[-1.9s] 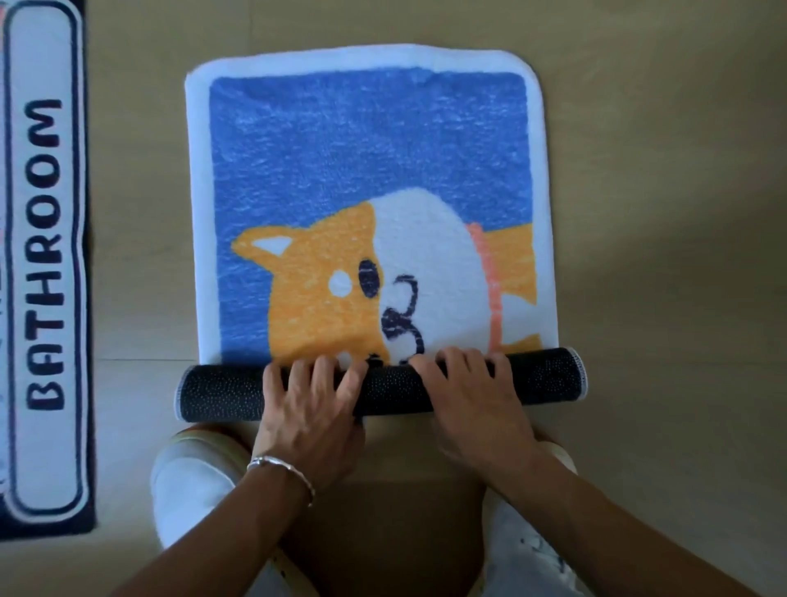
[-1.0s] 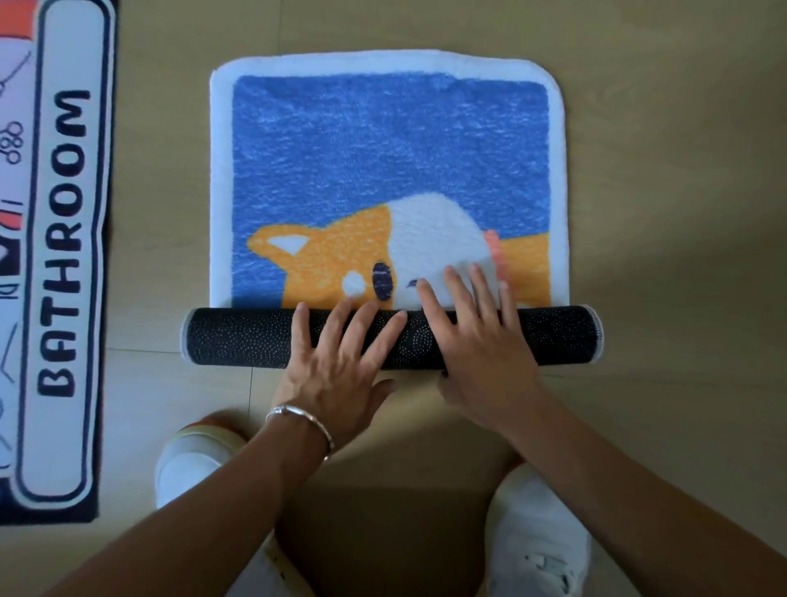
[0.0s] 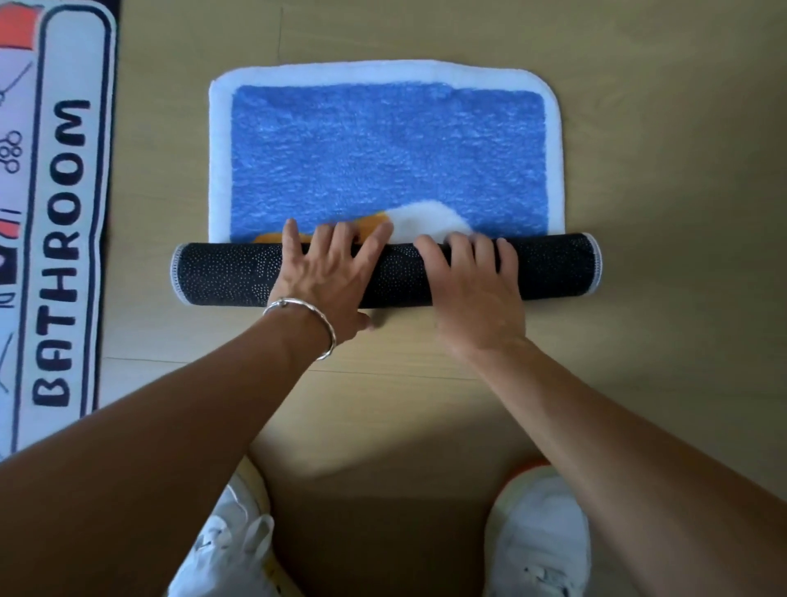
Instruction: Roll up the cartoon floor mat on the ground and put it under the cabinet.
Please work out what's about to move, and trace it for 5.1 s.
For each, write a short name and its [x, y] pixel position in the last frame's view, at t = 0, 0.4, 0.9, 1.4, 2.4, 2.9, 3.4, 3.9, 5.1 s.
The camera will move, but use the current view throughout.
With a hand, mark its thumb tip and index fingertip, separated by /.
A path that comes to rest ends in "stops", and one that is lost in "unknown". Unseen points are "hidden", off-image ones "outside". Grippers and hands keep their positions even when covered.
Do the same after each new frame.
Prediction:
blue cartoon dog mat: [386, 197] [385, 290] [380, 304] [385, 285] [382, 306] [380, 368] [375, 355] [376, 361] hidden
left hand: [383, 318]/[385, 214] [351, 426]/[365, 328] [372, 387]/[380, 328] [372, 366]/[378, 276] [349, 350]/[367, 282] [364, 415]/[375, 336] [369, 400]/[368, 288] [368, 411]/[347, 321] unknown
right hand: [444, 292]/[420, 234] [430, 399]/[419, 352] [426, 425]/[412, 340] [393, 389]/[406, 279] [413, 354]/[404, 289] [424, 425]/[417, 346] [409, 400]/[389, 299] [406, 400]/[394, 303] unknown

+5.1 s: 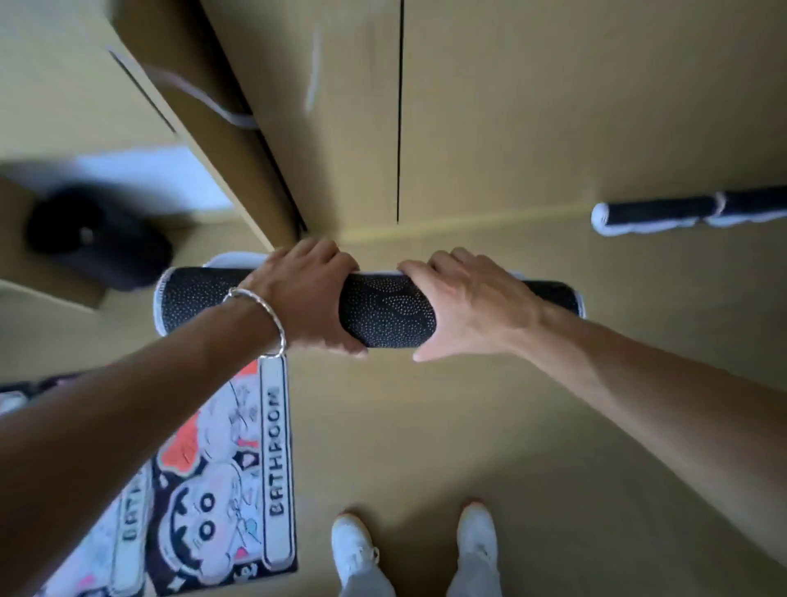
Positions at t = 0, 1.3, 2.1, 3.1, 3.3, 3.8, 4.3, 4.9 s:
blue cartoon dog mat: [375, 308] hidden hidden hidden hidden hidden hidden outside

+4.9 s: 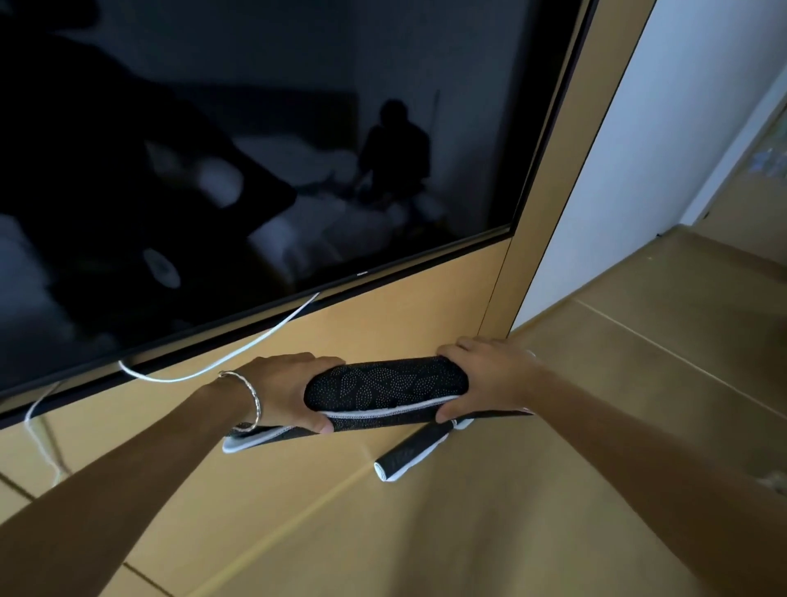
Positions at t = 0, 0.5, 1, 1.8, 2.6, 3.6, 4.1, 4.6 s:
blue cartoon dog mat: [384, 393] [400, 364] [388, 452] [350, 532] [329, 512] stops
left hand: [337, 427]/[353, 369] [379, 386]/[372, 351] [367, 471]/[357, 445] [333, 567]/[326, 538] [318, 549]/[308, 512] [380, 375]/[381, 372] [411, 230]/[406, 230] [428, 189]/[421, 194]
right hand: [429, 414]/[431, 350] [447, 366]/[423, 336] [428, 441]/[406, 422] [390, 520]/[375, 502] [367, 502]/[353, 485] [399, 359]/[397, 364] [434, 239]/[416, 238] [448, 207]/[428, 202]

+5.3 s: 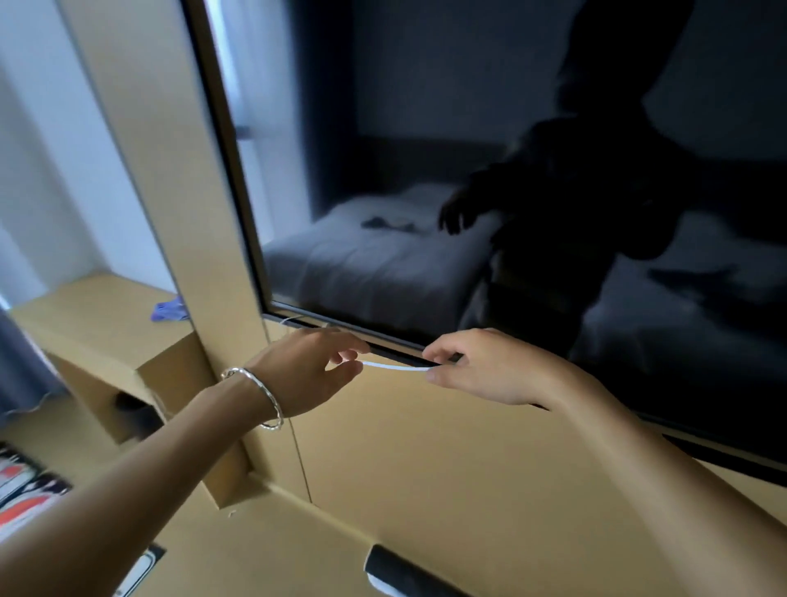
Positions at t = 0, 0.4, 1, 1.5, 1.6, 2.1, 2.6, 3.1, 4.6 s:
black cartoon BATHROOM mat: [138, 569] [138, 569] [138, 569] [138, 569] [138, 569] [138, 569] [138, 569] [138, 569] outside
left hand: [359, 360]/[372, 349] [105, 426]/[140, 404] unknown
right hand: [422, 373]/[420, 361] [174, 424]/[194, 390] unknown

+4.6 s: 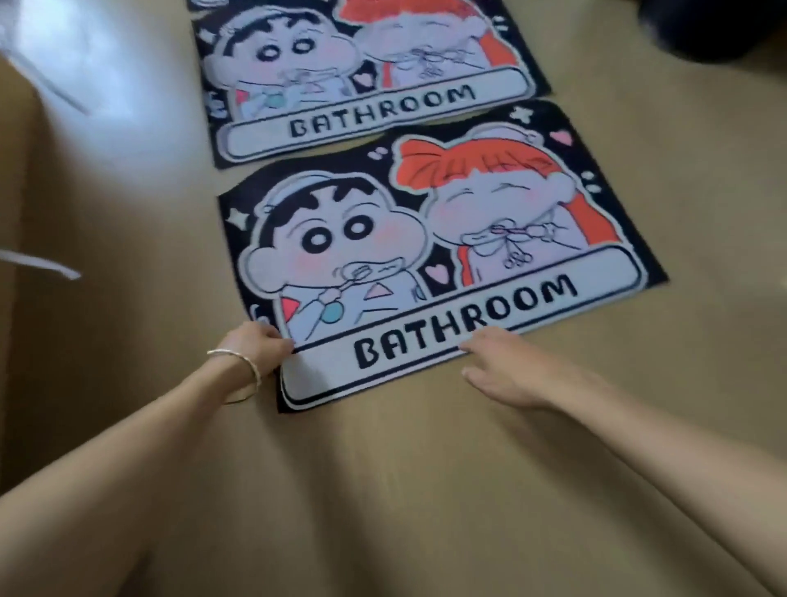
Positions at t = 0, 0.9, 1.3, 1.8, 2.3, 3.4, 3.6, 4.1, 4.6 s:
black cartoon BATHROOM mat: [437, 252] [531, 282] [512, 337] [512, 340] [475, 338] [433, 370] [435, 373] [431, 368] [429, 365]
left hand: [286, 345]/[286, 353] [618, 407]/[647, 385] [541, 594]/[540, 529] [370, 492]/[378, 466] [395, 516]/[401, 493] [445, 594]/[473, 550] outside [469, 582]/[466, 577] outside/[448, 580]
right hand: [460, 364]/[457, 341] [667, 429]/[636, 385] [578, 448]/[563, 437] [501, 576]/[485, 449] [551, 536]/[505, 477] [584, 549]/[553, 539] [577, 574]/[566, 555] [549, 552]/[536, 538] [577, 558]/[571, 534]

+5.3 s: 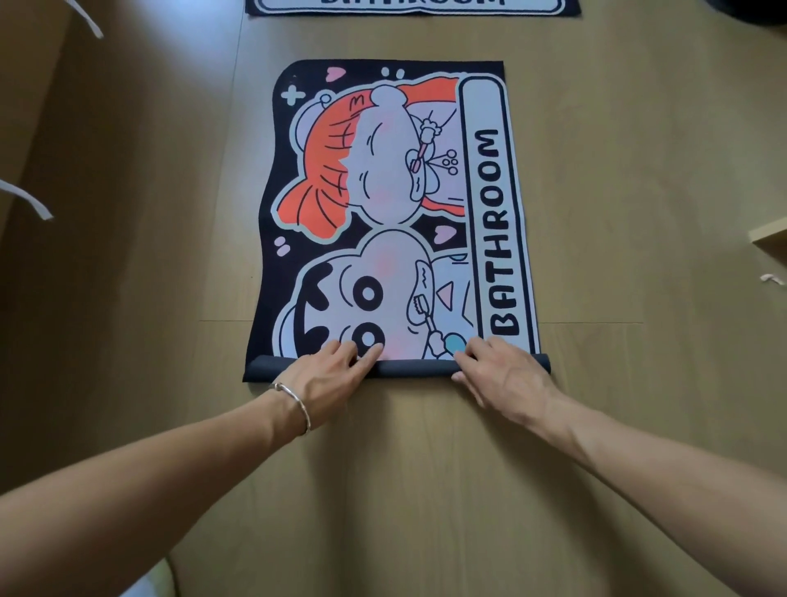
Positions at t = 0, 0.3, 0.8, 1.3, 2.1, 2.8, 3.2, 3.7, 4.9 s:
black cartoon BATHROOM mat: [393, 225] [394, 221] [394, 215] [394, 208] [396, 200] [393, 259] [394, 253] [395, 243] [397, 207]
left hand: [338, 371]/[378, 333] [335, 371]/[364, 351] [340, 337]/[370, 318] [349, 353]/[351, 340] [351, 317]/[373, 302] [364, 386]/[374, 372] [365, 359]/[374, 344] [365, 402]/[384, 345] [385, 304]/[402, 251]
right hand: [453, 377]/[470, 367] [450, 343]/[460, 339] [445, 328]/[453, 321] [451, 359]/[465, 335] [468, 311]/[432, 291] [476, 390]/[434, 360] [449, 401]/[414, 355] [436, 383]/[412, 324] [439, 331]/[421, 270]

